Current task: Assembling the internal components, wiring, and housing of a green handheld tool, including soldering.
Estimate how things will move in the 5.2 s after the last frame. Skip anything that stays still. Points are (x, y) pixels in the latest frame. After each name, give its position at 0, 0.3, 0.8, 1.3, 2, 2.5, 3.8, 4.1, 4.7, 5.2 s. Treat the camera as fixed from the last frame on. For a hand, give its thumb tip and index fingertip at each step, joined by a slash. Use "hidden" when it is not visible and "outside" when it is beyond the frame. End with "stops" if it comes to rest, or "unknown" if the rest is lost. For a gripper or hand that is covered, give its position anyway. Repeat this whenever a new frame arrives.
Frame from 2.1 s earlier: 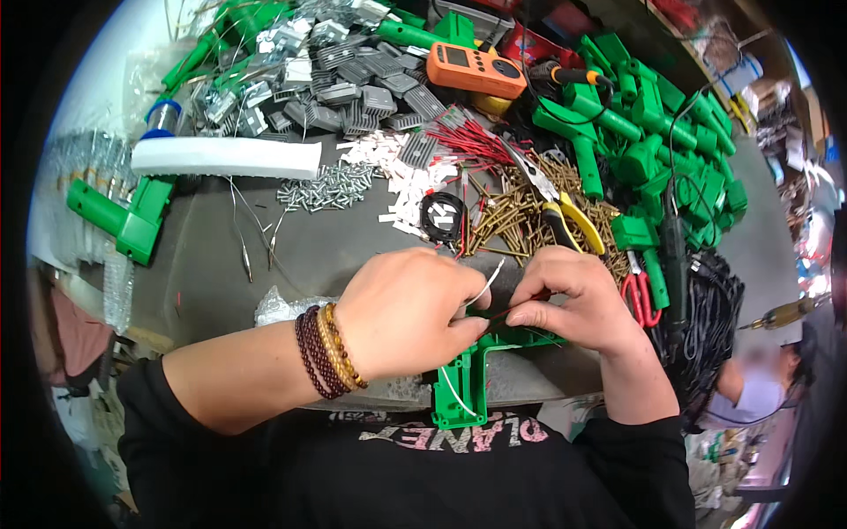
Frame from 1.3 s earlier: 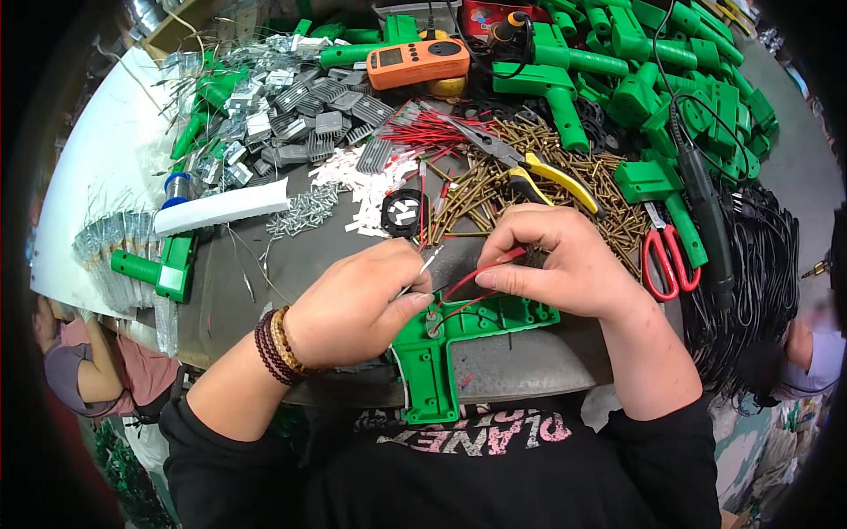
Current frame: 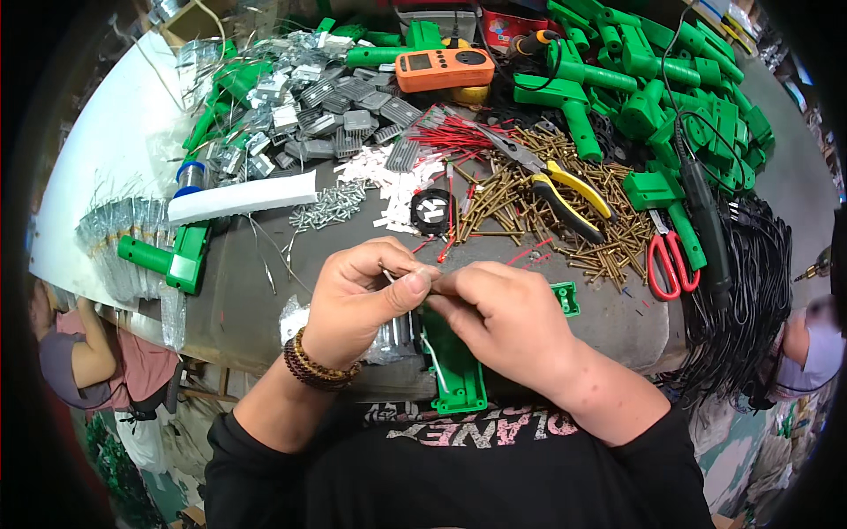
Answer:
open green tool housing with wires and wrapped plate: (446, 337) (442, 330) (450, 332) (452, 336) (457, 331) (458, 347) (466, 367) (462, 361) (485, 307) (478, 314)
small white insulating sleeve: hidden hidden hidden hidden hidden hidden hidden (390, 215) (522, 272) (516, 293)
left hand: (422, 281)/(427, 278) (172, 362)/(179, 374) (433, 282)/(440, 265) (450, 296)/(459, 267) (437, 305)/(446, 299) (465, 327)/(447, 306) (491, 328)/(470, 316) (494, 326)/(475, 314) (482, 305)/(477, 295) (477, 304)/(472, 294)
right hand: (440, 309)/(447, 296) (446, 299)/(452, 292) (454, 301)/(455, 290) (457, 304)/(454, 288) (488, 302)/(482, 283) (496, 315)/(505, 303) (511, 313)/(515, 301) (404, 220)/(410, 208) (525, 277)/(520, 261) (521, 304)/(519, 285)

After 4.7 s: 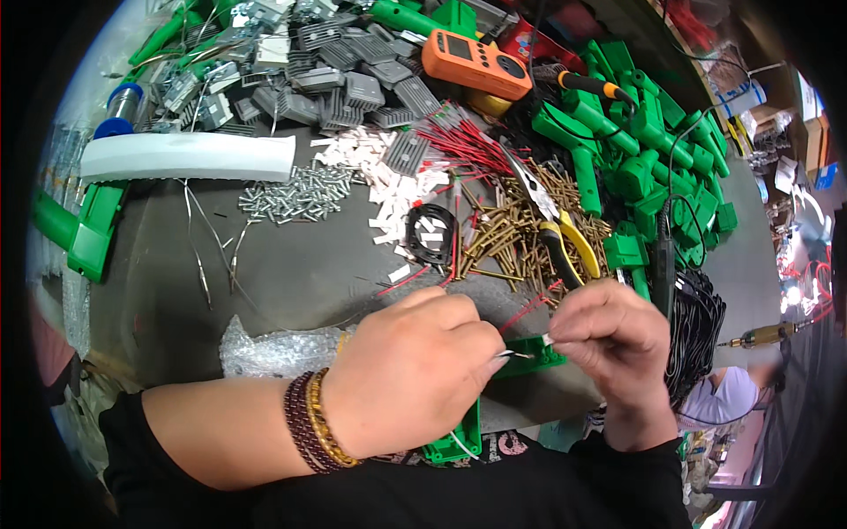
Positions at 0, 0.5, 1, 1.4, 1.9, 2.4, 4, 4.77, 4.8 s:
open green tool housing with wires and wrapped plate: (496, 368) (491, 376) (462, 400) (471, 401) (454, 376) (462, 372) (496, 358) (507, 361) (511, 361)
small white insulating sleeve: (547, 340) (526, 354) (491, 358) (497, 366) (455, 301) (468, 339) stops
left hand: (491, 364)/(489, 354) (488, 364)/(487, 355) (479, 375)/(481, 328) (478, 374)/(479, 357) (447, 313)/(431, 302) (437, 433)/(452, 423) (464, 406)/(488, 385) (476, 397)/(467, 403) (476, 402)/(468, 406)
right hand: (546, 344)/(553, 332) (528, 364)/(534, 349) (500, 370)/(502, 352) (511, 364)/(523, 357) (532, 331)/(538, 320) (516, 362)/(522, 350) (500, 402)/(512, 391) (520, 403)/(531, 372) (510, 402)/(525, 376)

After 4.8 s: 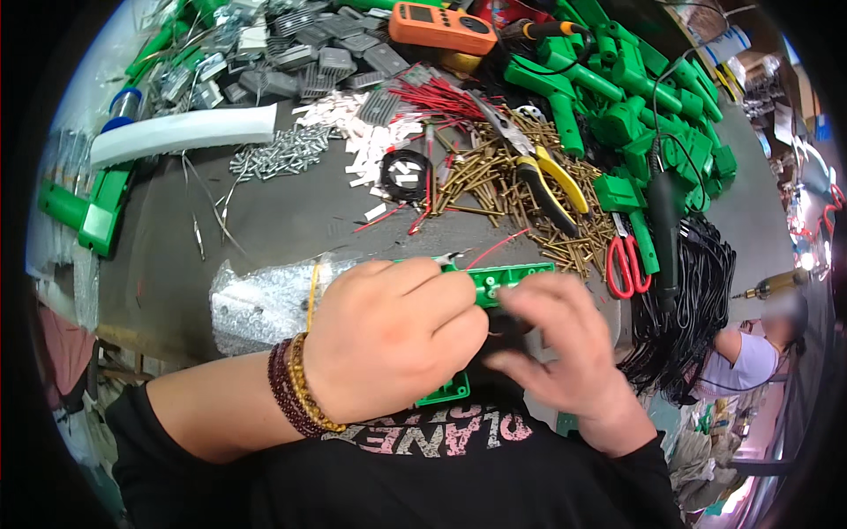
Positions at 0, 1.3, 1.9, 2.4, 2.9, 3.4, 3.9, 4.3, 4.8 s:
open green tool housing with wires and wrapped plate: (484, 288) (412, 299) stops
black power cord: hidden (729, 282) (752, 245) (780, 242) (723, 263) (637, 271) (631, 263) (628, 270) (629, 271)
left hand: (454, 338)/(440, 337) (323, 347)/(324, 263) (362, 414)/(396, 391) (443, 465)/(479, 444) (594, 407)/(595, 379) (445, 425)/(442, 422) (448, 157)/(451, 145) (429, 167)/(434, 158) (431, 160)/(431, 156)
right hand: (496, 343)/(506, 310) (727, 257)/(738, 271) (757, 215)/(766, 225) (763, 217)/(769, 184) (739, 200)/(739, 175) (486, 424)/(488, 401) (506, 376)/(501, 373) (503, 390)/(498, 382) (501, 396)/(497, 383)

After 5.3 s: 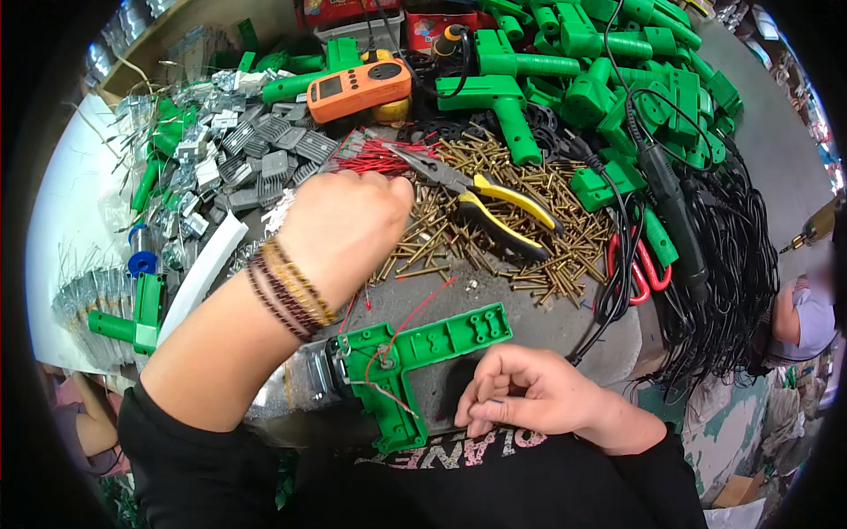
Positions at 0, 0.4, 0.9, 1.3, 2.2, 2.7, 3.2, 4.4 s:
black power cord: (615, 284) (604, 296) (598, 323) (599, 322) (583, 313) (584, 316) (580, 308) (566, 298)
small white insulating sleeve: hidden (388, 418) (432, 434) (434, 442) (471, 460) (457, 446) hidden hidden
left hand: (376, 212)/(376, 205) (360, 419)/(363, 410) (417, 454)/(408, 438) (409, 455)/(407, 440) (440, 466)/(446, 467) (386, 455)/(376, 440) (404, 420)/(398, 414) (402, 404)/(405, 388)
right hand: (478, 411)/(479, 401) (457, 422)/(445, 411) (437, 448)/(448, 440) (449, 456)/(458, 449) (453, 479)/(427, 414) (455, 459)/(456, 447) (463, 431)/(459, 425) (445, 399)/(456, 392)

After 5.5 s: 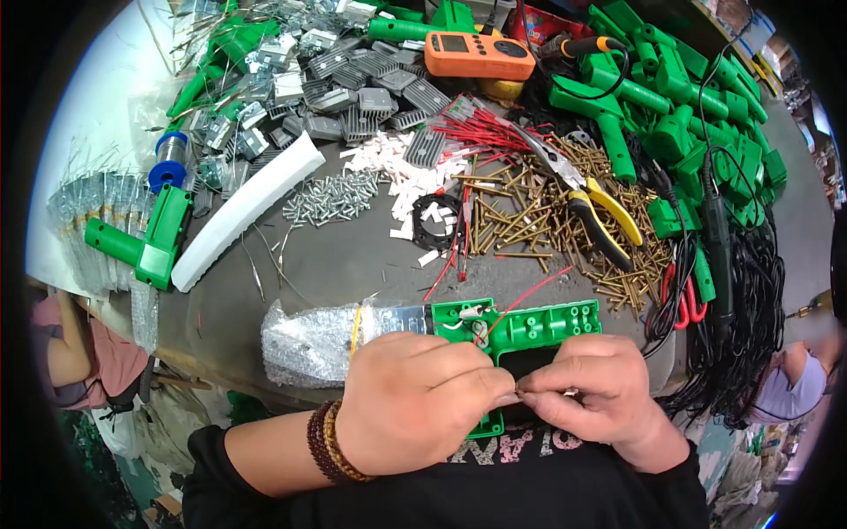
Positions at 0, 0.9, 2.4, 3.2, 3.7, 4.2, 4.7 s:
open green tool housing with wires and wrapped plate: (466, 331) (529, 336) (560, 332) (557, 315) (564, 315) stops
black power cord: (668, 302) (688, 286) (674, 260) (668, 259) (670, 258) (649, 200) (661, 217)
left hand: (500, 402)/(501, 388) (509, 338)/(518, 296) (528, 340)/(546, 331) (527, 345)/(545, 337) (537, 347)/(550, 339) (549, 353)/(563, 342) (548, 349)/(553, 337)
right hand: (530, 400)/(526, 388) (569, 345)/(577, 323) (571, 332)/(577, 319) (578, 355)/(587, 335) (564, 360)/(586, 347) (545, 300)/(563, 295) (503, 211)/(500, 199)

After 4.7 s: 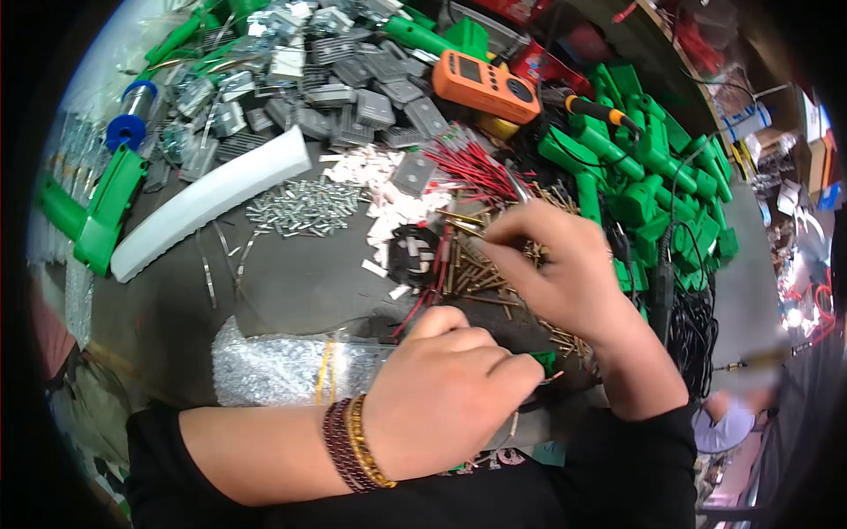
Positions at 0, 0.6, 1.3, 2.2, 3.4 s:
open green tool housing with wires and wrapped plate: (540, 362) (547, 365) (521, 368) (531, 371) (398, 394)
black power cord: (633, 290) (643, 313) (636, 324) (642, 350) (614, 387)
small white insulating sleeve: (474, 241) (557, 372) (522, 384) (513, 378) (488, 367)
thin silver solder wire: (240, 283) (240, 283) (240, 283) (240, 283) (368, 288)
left hand: (517, 393)/(525, 384) (520, 387)/(527, 383) (499, 394)/(541, 324) (502, 401)/(514, 368) (360, 302)/(348, 289)
right hand: (492, 258)/(493, 247) (564, 383)/(572, 369) (534, 394)/(540, 371) (552, 371)/(552, 373) (583, 112)/(593, 86)

